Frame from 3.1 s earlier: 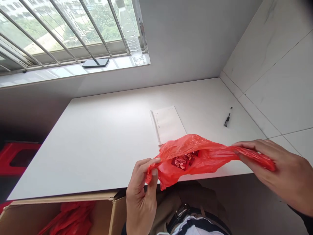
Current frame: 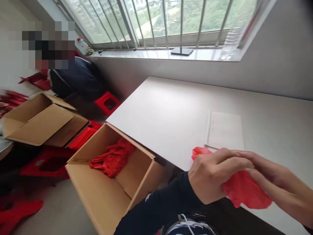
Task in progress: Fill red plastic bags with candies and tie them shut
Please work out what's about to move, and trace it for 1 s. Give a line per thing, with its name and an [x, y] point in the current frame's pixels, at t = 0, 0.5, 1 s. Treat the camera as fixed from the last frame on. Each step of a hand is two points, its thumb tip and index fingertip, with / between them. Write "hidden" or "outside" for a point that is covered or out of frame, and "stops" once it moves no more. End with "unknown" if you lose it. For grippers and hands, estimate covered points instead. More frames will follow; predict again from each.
red plastic bag with candies: [240, 183] [240, 167] [221, 160]
left hand: [253, 184]/[265, 174] [239, 166]/[263, 157] [190, 143]/[192, 145]
right hand: [242, 171]/[225, 161] [260, 151]/[248, 154] [267, 163]/[259, 169]

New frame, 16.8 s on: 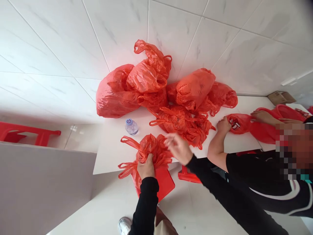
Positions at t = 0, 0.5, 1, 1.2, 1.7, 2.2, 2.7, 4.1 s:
bunch of tied red plastic bags: hidden hidden hidden [114, 181] [115, 180] [112, 172] [111, 168] [113, 166]
tied red plastic bag: [169, 120] [168, 121] [154, 136] [137, 156] [135, 155] [137, 161] stops
small tied red plastic bag: hidden [161, 152] [161, 152] [161, 152] [161, 152] [159, 149] [165, 127] [173, 136]
right hand: [168, 143]/[166, 135] [176, 110]/[178, 108] [164, 128]/[161, 123] [144, 148]/[142, 144] [139, 153]/[137, 149] [164, 143]/[160, 137] [171, 122]/[175, 117] [180, 127]/[184, 121]

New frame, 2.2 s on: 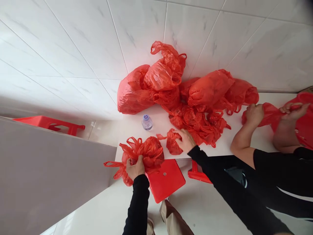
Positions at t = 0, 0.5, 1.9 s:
small tied red plastic bag: [174, 142] [178, 122] [186, 131]
right hand: [178, 137]/[174, 131] [184, 118]/[187, 113] [193, 123]/[197, 117]

